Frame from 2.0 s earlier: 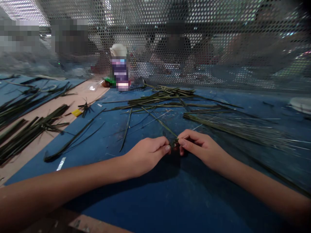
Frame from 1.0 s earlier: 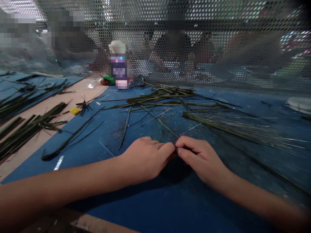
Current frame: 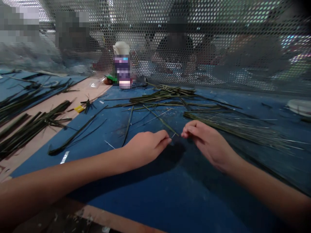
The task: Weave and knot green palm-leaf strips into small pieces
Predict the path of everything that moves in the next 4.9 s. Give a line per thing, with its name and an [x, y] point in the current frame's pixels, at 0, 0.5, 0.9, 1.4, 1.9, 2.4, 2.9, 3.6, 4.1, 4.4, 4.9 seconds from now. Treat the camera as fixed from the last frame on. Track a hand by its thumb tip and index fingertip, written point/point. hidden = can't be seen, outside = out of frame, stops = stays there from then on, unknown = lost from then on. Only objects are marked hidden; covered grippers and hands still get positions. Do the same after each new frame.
small woven palm-leaf piece: [172, 138] [174, 133] [178, 136] [176, 134] [176, 137] [177, 136] [179, 137] [172, 141] [176, 142] [178, 141] [179, 141]
left hand: [170, 140]/[166, 143] [171, 136]/[168, 143] [176, 136]/[176, 145] [174, 133]/[175, 138] [174, 139]/[171, 142] [174, 139]/[172, 144] [177, 142]/[171, 152] [170, 147]/[164, 152] [174, 149]/[167, 153] [177, 148]/[171, 155] [181, 145]/[171, 155]
right hand: [185, 131]/[184, 135] [177, 139]/[176, 141] [182, 135]/[178, 136] [175, 139]/[175, 144] [175, 141]/[177, 147] [176, 137]/[178, 147] [178, 139]/[178, 148] [171, 140]/[173, 149] [177, 136]/[177, 149] [180, 139]/[181, 151] [176, 151]/[180, 153]

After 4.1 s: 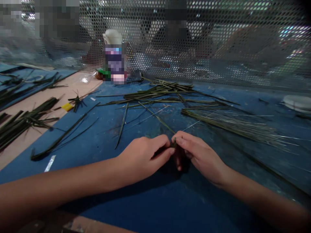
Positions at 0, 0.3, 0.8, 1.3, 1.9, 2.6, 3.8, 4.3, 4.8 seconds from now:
small woven palm-leaf piece: [173, 144] [176, 143] [177, 144] [173, 147] [177, 143] [174, 133] [177, 147] [174, 146] [172, 144]
left hand: [172, 151]/[164, 156] [175, 151]/[168, 159] [180, 148]/[168, 159] [173, 139]/[167, 150] [169, 130]/[166, 141] [172, 138]/[169, 147] [176, 155]/[175, 157] [172, 153]/[168, 154] [172, 149]/[166, 153]
right hand: [175, 138]/[174, 151] [178, 141]/[179, 154] [174, 154]/[179, 156] [175, 158]/[182, 163] [179, 150]/[184, 155] [178, 131]/[176, 136] [174, 145]/[175, 155] [176, 147]/[172, 153] [173, 145]/[171, 151]

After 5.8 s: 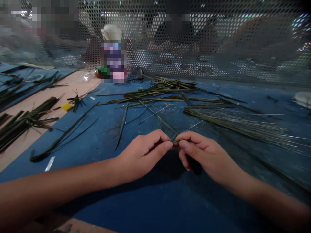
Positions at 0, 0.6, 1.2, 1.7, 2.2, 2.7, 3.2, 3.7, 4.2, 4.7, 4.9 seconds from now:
small woven palm-leaf piece: [174, 140] [174, 137] [174, 144] [171, 145] [172, 146] [173, 143] [168, 146] [167, 149] [170, 140] [170, 138] [169, 137]
left hand: [171, 144]/[167, 152] [169, 143]/[170, 141] [172, 144]/[170, 142] [171, 143]/[167, 146] [173, 151]/[170, 147] [171, 147]/[170, 148] [171, 151]/[171, 153] [168, 150]/[169, 153] [168, 144]/[169, 146] [168, 144]/[168, 146] [169, 141]/[171, 143]
right hand: [179, 143]/[174, 149] [180, 134]/[180, 140] [174, 142]/[174, 153] [173, 148]/[173, 150] [174, 144]/[174, 147] [178, 147]/[171, 142] [177, 152]/[168, 148] [175, 153]/[165, 151] [173, 138]/[174, 139] [176, 134]/[178, 135] [171, 141]/[171, 141]

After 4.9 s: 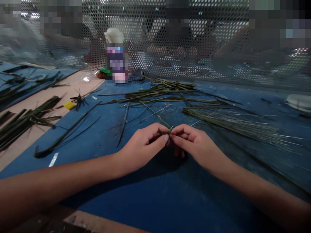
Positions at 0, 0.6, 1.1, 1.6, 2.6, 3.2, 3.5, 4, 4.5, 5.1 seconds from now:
small woven palm-leaf piece: [169, 133] [172, 136] [171, 137] [174, 137] [175, 134] [173, 134] stops
left hand: [168, 137]/[170, 139] [169, 140]/[171, 141] [167, 145]/[168, 140] [167, 143]/[173, 134] [173, 141]/[170, 141] [172, 139]/[170, 139] [171, 139]/[169, 139] [169, 143]/[167, 144] [170, 143]/[169, 145] [168, 135]/[166, 138]
right hand: [170, 138]/[171, 138] [172, 136]/[170, 143] [173, 137]/[173, 141] [175, 134]/[176, 140] [176, 133]/[177, 139] [175, 133]/[176, 133] [175, 136]/[177, 135] [174, 134]/[174, 137] [172, 136]/[172, 141] [173, 137]/[173, 140]

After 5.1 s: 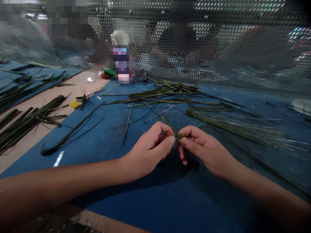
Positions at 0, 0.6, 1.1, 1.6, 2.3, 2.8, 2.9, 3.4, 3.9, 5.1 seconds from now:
left hand: [175, 137]/[172, 140] [180, 138]/[177, 141] [179, 131]/[174, 140] [174, 136]/[173, 139] [174, 143]/[173, 141] [180, 143]/[175, 147] [182, 143]/[176, 145] [181, 137]/[178, 141] [175, 134]/[175, 142] [180, 139]/[178, 140]
right hand: [179, 139]/[179, 142] [175, 145]/[176, 150] [173, 145]/[175, 152] [175, 145]/[174, 149] [178, 142]/[180, 146] [181, 143]/[185, 148] [180, 143]/[184, 149] [177, 143]/[179, 149] [175, 144]/[175, 149] [183, 144]/[180, 150]

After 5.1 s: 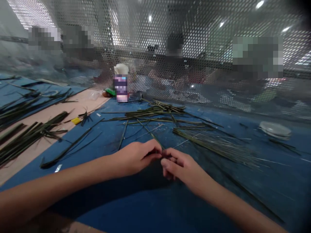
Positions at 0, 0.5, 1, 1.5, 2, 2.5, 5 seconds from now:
small woven palm-leaf piece: [162, 154] [186, 133] [236, 125] [227, 123] stops
long green palm-leaf strip: [199, 143] [199, 143] [199, 143] [199, 143] [197, 138] [215, 127] [163, 175]
left hand: [160, 156]/[159, 157] [173, 149]/[180, 134] [157, 148]/[160, 147] [154, 141]/[157, 139] [148, 122]/[149, 119] unknown
right hand: [160, 161]/[159, 165] [198, 139]/[198, 143] [238, 127]/[242, 123] [233, 117]/[231, 117] [204, 140]/[200, 139] [223, 132]/[215, 127] [165, 142]/[167, 147]

